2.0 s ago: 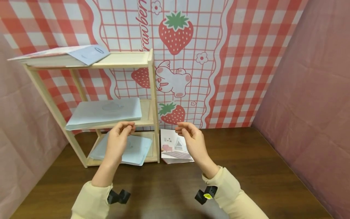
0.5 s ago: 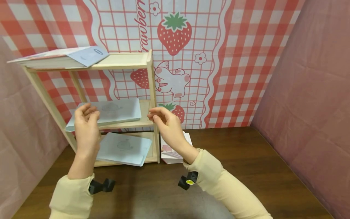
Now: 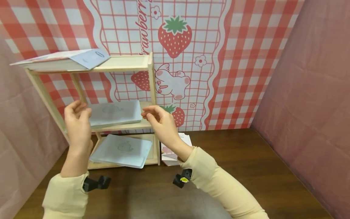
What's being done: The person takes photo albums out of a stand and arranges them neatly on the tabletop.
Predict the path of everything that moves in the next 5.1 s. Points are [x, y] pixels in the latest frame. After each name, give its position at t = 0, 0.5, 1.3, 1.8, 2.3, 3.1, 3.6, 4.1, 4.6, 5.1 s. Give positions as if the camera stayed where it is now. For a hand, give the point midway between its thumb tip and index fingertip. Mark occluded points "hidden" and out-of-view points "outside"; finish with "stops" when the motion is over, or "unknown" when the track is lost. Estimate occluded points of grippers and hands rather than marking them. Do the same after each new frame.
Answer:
left hand: [89, 104] [84, 101] [63, 92] [54, 84] [48, 77] [52, 73] [50, 71] [53, 70] [44, 69] [30, 67]
right hand: [148, 112] [143, 107] [127, 96] [120, 90] [112, 82] [102, 72] [97, 71] [92, 73] [94, 74] [103, 71]

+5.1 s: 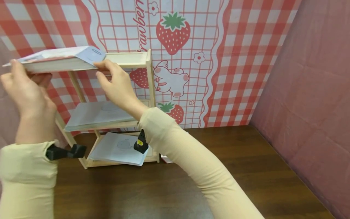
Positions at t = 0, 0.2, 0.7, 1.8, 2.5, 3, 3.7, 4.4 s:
white and blue photo album with tent picture: [56, 58] [56, 58] [58, 59] [58, 57] [60, 58] [60, 57] [62, 59] [64, 62]
left hand: [26, 64] [27, 63] [32, 66] [28, 60] [34, 72] [44, 74] [52, 81] [62, 90]
right hand: [100, 69] [103, 68] [102, 67] [87, 61] [91, 65] [95, 66] [101, 70] [105, 77]

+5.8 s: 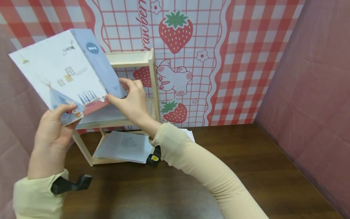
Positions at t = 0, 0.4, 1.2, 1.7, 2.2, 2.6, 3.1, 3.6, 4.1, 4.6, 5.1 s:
white and blue photo album with tent picture: [70, 74] [74, 76] [80, 80] [82, 82] [85, 85] [92, 88] [103, 94] [115, 98] [126, 103] [136, 107] [143, 109]
left hand: [78, 99] [81, 101] [93, 104] [96, 105] [99, 107] [102, 109] [109, 112] [120, 115] [130, 119] [138, 122] [145, 124]
right hand: [117, 87] [120, 91] [126, 96] [128, 98] [130, 101] [135, 104] [143, 111] [153, 113] [161, 117] [168, 120] [173, 123]

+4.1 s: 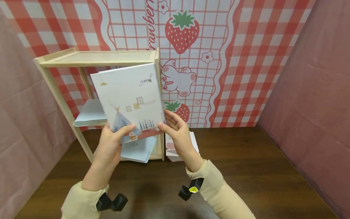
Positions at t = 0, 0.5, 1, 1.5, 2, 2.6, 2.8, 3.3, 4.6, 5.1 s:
white and blue photo album with tent picture: [131, 102] [141, 106] [148, 109] [154, 111] [160, 112] [168, 115] [170, 116] [174, 117] [184, 122] [187, 125]
left hand: [135, 118] [143, 122] [149, 123] [155, 127] [160, 126] [167, 130] [169, 131] [172, 132] [184, 134] [187, 136]
right hand: [165, 117] [172, 120] [177, 124] [182, 126] [188, 127] [194, 129] [195, 128] [198, 131] [207, 135] [210, 134]

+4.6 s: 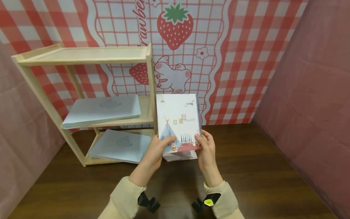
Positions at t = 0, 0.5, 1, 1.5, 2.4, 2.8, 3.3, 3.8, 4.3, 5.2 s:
white and blue photo album with tent picture: [179, 122] [182, 124] [183, 126] [191, 122] [199, 125] [199, 127] [201, 129] [202, 131] [202, 134] [206, 141]
left hand: [179, 134] [182, 136] [183, 136] [184, 138] [188, 141] [189, 141] [189, 143] [191, 144] [192, 145] [194, 151]
right hand: [203, 134] [206, 133] [208, 134] [213, 134] [220, 136] [221, 136] [222, 137] [223, 138] [223, 139] [226, 143]

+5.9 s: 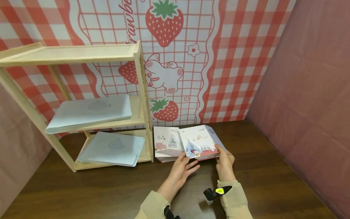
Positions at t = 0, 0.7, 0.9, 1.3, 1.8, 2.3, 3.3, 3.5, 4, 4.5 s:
left hand: [190, 153] [192, 154] [191, 153] [191, 154] [191, 153] [191, 153] [191, 153] [191, 153] [199, 155] [191, 146]
right hand: [220, 145] [221, 145] [221, 145] [222, 144] [223, 145] [225, 147] [222, 143] [222, 143] [222, 141] [225, 139]

